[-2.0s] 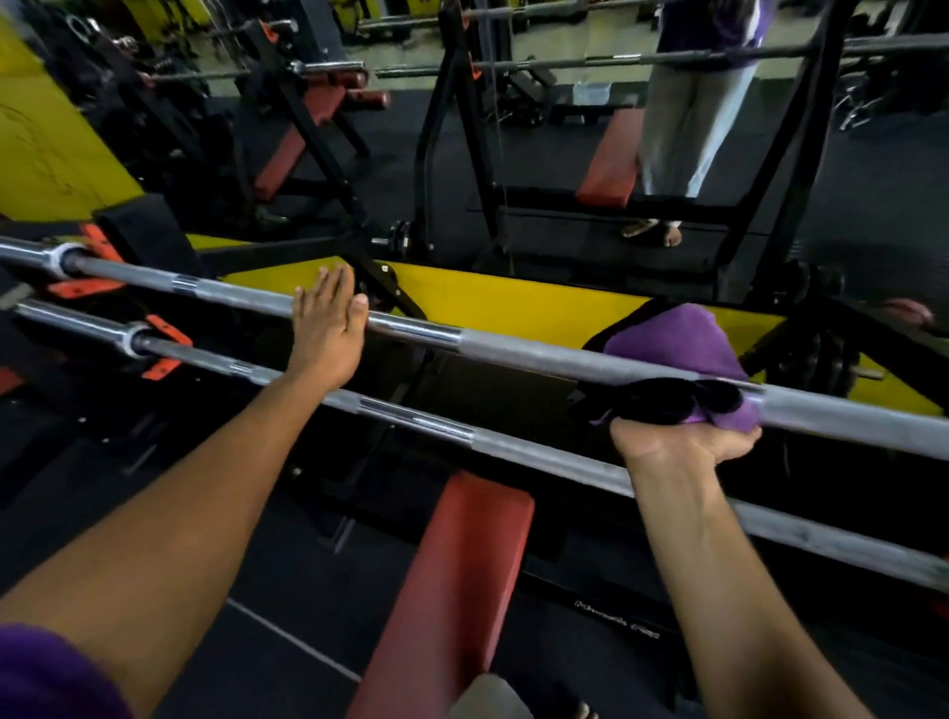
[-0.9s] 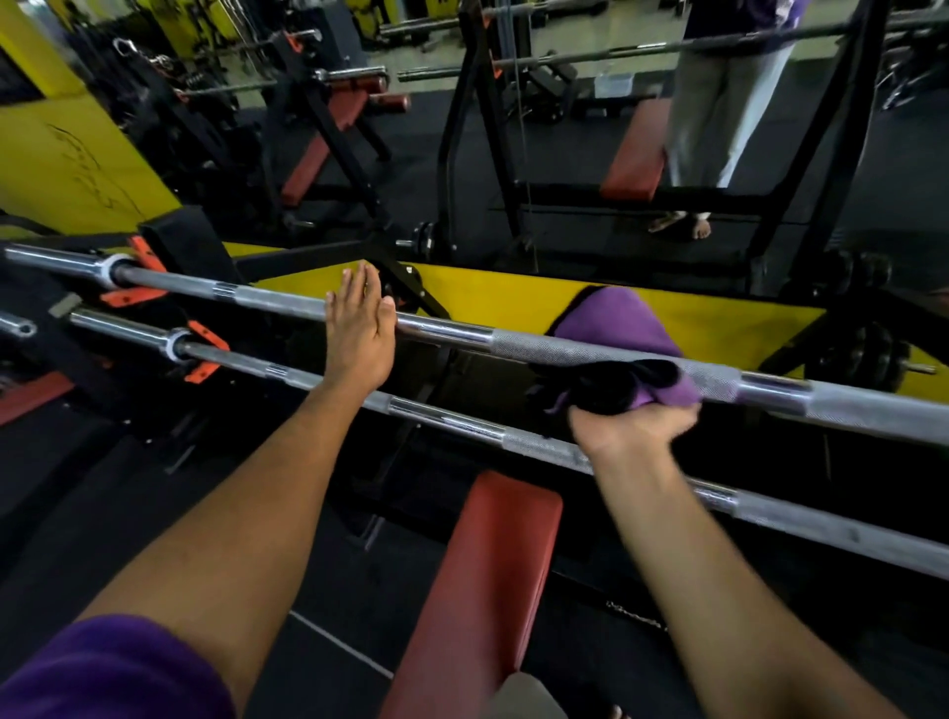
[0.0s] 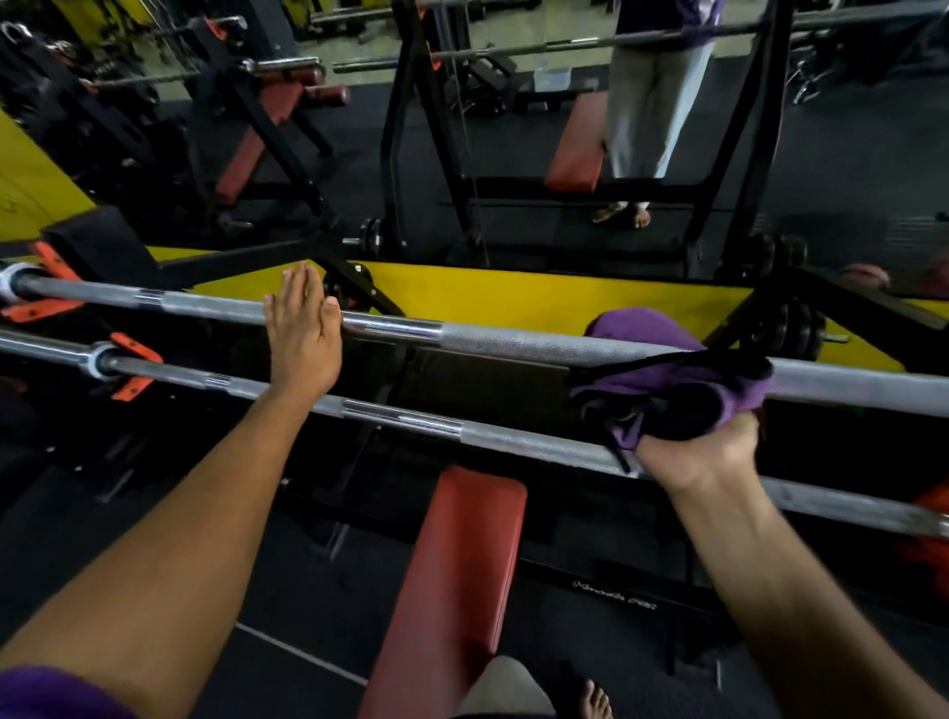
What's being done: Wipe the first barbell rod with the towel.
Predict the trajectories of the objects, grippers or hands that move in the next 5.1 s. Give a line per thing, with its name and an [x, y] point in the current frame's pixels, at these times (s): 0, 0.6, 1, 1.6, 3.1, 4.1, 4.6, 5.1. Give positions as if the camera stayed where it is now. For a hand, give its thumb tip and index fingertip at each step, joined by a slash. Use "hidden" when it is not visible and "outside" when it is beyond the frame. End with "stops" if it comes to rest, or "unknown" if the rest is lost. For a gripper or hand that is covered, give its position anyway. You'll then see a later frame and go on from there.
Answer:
purple towel with black trim: [667, 383] [405, 426] [458, 303] [429, 346] [334, 331] [391, 397] [415, 369] [349, 359]
left hand: [324, 299]/[304, 269] [328, 300]/[315, 276] [291, 304]/[280, 275] [239, 279]/[234, 256] [224, 273]/[224, 255] stops
right hand: [705, 379]/[660, 349] [447, 357]/[407, 375] [494, 241]/[459, 260] [447, 367]/[411, 305] [354, 345]/[320, 290] [407, 342]/[397, 357] [404, 328]/[380, 331] [373, 330]/[321, 337]

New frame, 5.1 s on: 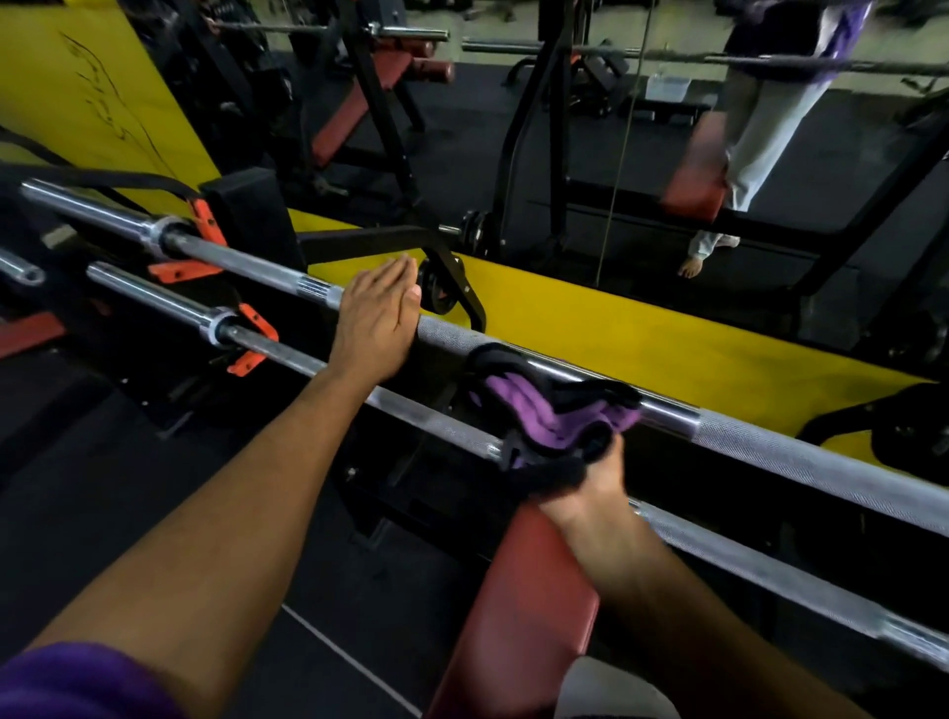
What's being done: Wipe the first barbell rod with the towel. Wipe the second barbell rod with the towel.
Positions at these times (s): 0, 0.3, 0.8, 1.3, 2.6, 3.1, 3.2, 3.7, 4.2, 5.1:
purple towel with black trim: [549, 418] [650, 444] [501, 385] [587, 408] outside outside outside hidden hidden hidden
left hand: [412, 284]/[404, 260] [412, 283]/[404, 259] [409, 286]/[404, 263] [410, 284]/[404, 259] outside/[501, 709] outside outside unknown
right hand: [592, 394]/[511, 380] [656, 430]/[599, 402] [567, 381]/[501, 372] [566, 433]/[569, 437] [591, 693]/[574, 663] outside outside unknown

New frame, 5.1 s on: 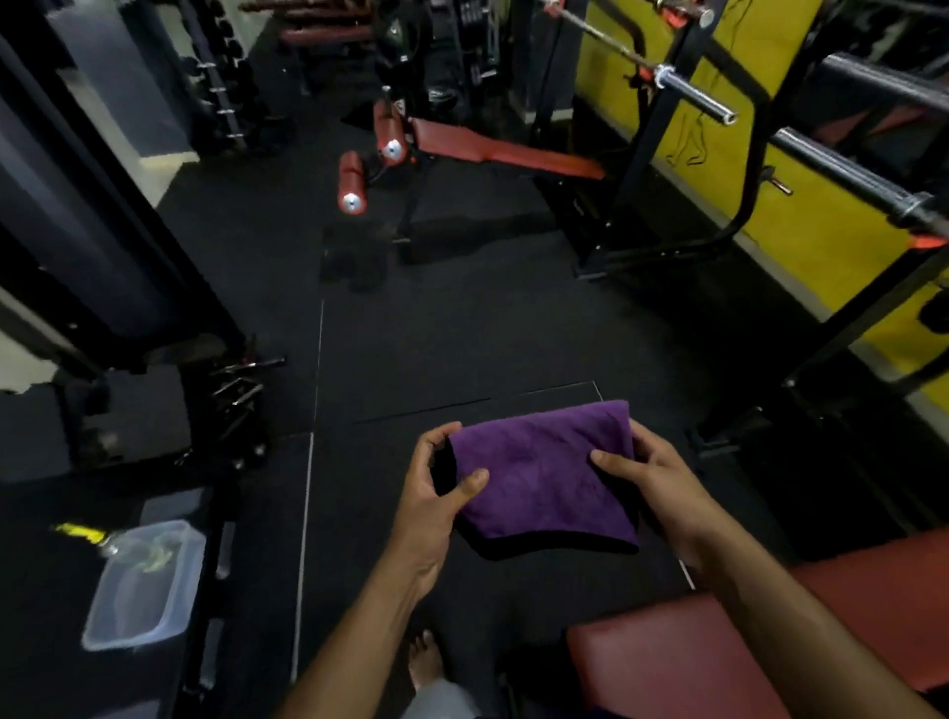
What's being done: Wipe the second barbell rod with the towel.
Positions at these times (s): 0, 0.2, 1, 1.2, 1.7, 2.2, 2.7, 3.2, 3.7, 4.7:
purple towel with black trim: [541, 477] [510, 413] [772, 336] [855, 316] outside outside outside outside outside outside
left hand: [496, 473]/[468, 434] [445, 409]/[456, 401] [689, 332]/[696, 309] [795, 295]/[815, 262] outside outside outside outside outside outside
right hand: [592, 457]/[582, 426] [548, 381]/[536, 350] [846, 315]/[830, 305] [934, 312]/[896, 304] outside outside outside outside outside outside

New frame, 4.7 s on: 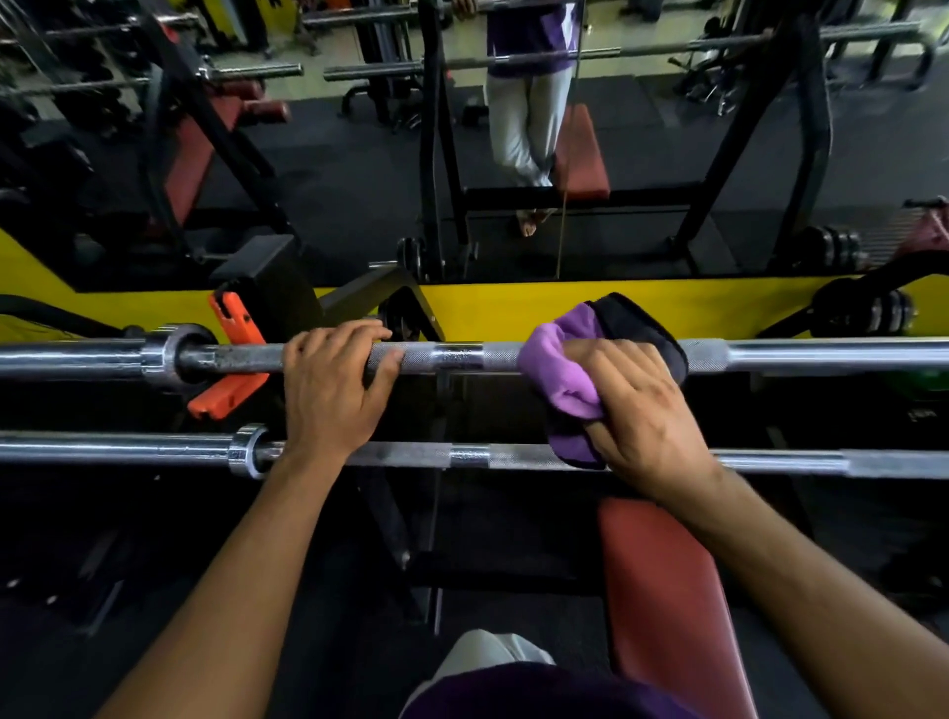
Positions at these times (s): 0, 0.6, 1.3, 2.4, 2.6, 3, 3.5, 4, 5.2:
purple towel with black trim: [590, 371] [671, 369] [614, 403] [577, 416] [505, 446] [513, 385] [436, 341] [463, 351] [354, 363]
left hand: [392, 344]/[382, 337] [387, 343]/[377, 344] [384, 349]/[373, 308] [367, 356]/[346, 302] [370, 353]/[348, 310] [369, 356]/[356, 315] [307, 353]/[291, 305] [236, 333]/[205, 279] [200, 325]/[180, 284]
right hand: [581, 408]/[561, 368] [734, 367]/[709, 341] [654, 380]/[654, 369] [610, 376]/[568, 374] [553, 384]/[514, 405] [504, 326]/[497, 343] [400, 334]/[448, 331] [424, 373]/[448, 332] [359, 389]/[359, 332]

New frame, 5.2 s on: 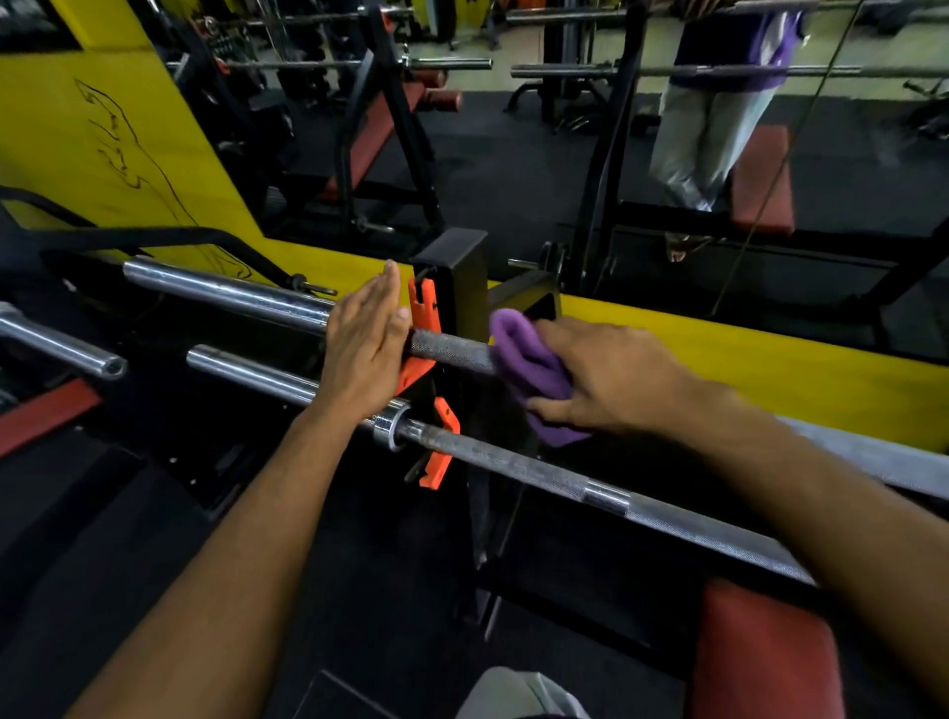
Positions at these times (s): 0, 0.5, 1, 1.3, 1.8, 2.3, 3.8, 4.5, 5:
purple towel with black trim: [534, 378] [438, 336] [555, 479] [659, 461] [541, 412] [455, 412] [455, 416] [369, 328] [353, 390]
left hand: [402, 306]/[389, 263] [386, 302]/[387, 263] [395, 304]/[389, 265] [397, 306]/[392, 267] [400, 308]/[394, 269] [391, 309]/[394, 268] [323, 349]/[332, 282] [337, 361]/[337, 282] [337, 364]/[334, 283]
right hand: [535, 407]/[544, 347] [436, 376]/[447, 315] [563, 452]/[554, 441] [689, 438]/[651, 429] [550, 419]/[550, 417] [470, 409]/[459, 402] [470, 380]/[445, 380] [338, 350]/[383, 336] [332, 406]/[371, 370]

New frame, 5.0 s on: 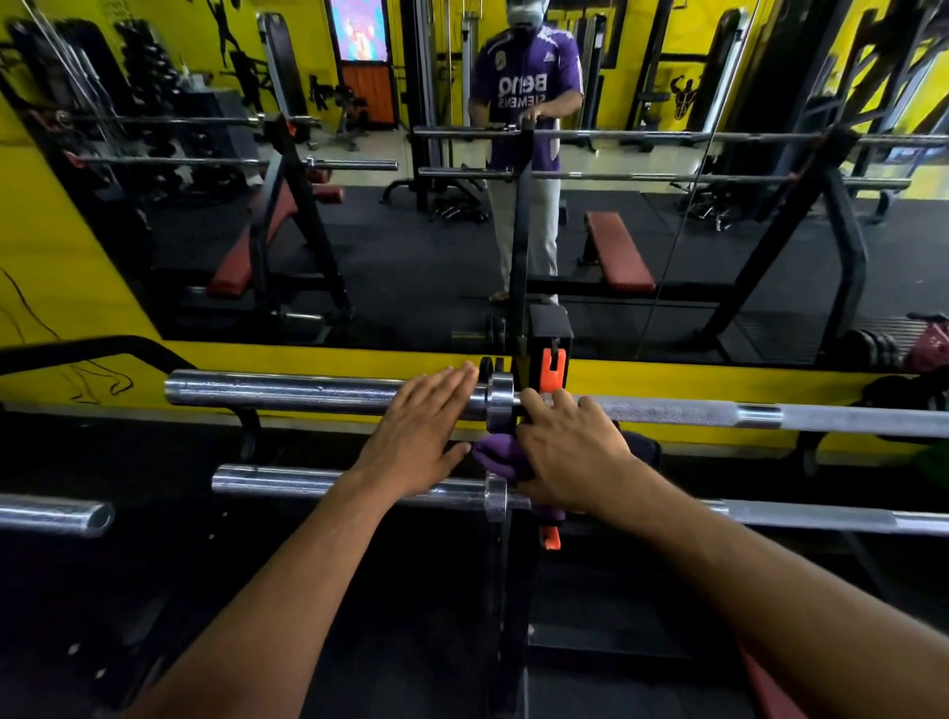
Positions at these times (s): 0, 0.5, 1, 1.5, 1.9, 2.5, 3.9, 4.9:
purple towel with black trim: [526, 460] [487, 399] [474, 378] [488, 398] [490, 478] [476, 420] [594, 453] [460, 405]
left hand: [471, 443]/[471, 365] [418, 391]/[410, 343] [409, 384]/[393, 350] [407, 383]/[394, 348] [404, 391]/[406, 349] [404, 395]/[411, 355] [400, 392]/[411, 354] [333, 387]/[351, 351]
right hand: [516, 478]/[534, 438] [485, 428]/[488, 369] [447, 365]/[465, 380] [500, 425]/[508, 389] [489, 479]/[497, 466] [518, 422]/[481, 390] [522, 450]/[509, 433] [420, 359]/[447, 377]

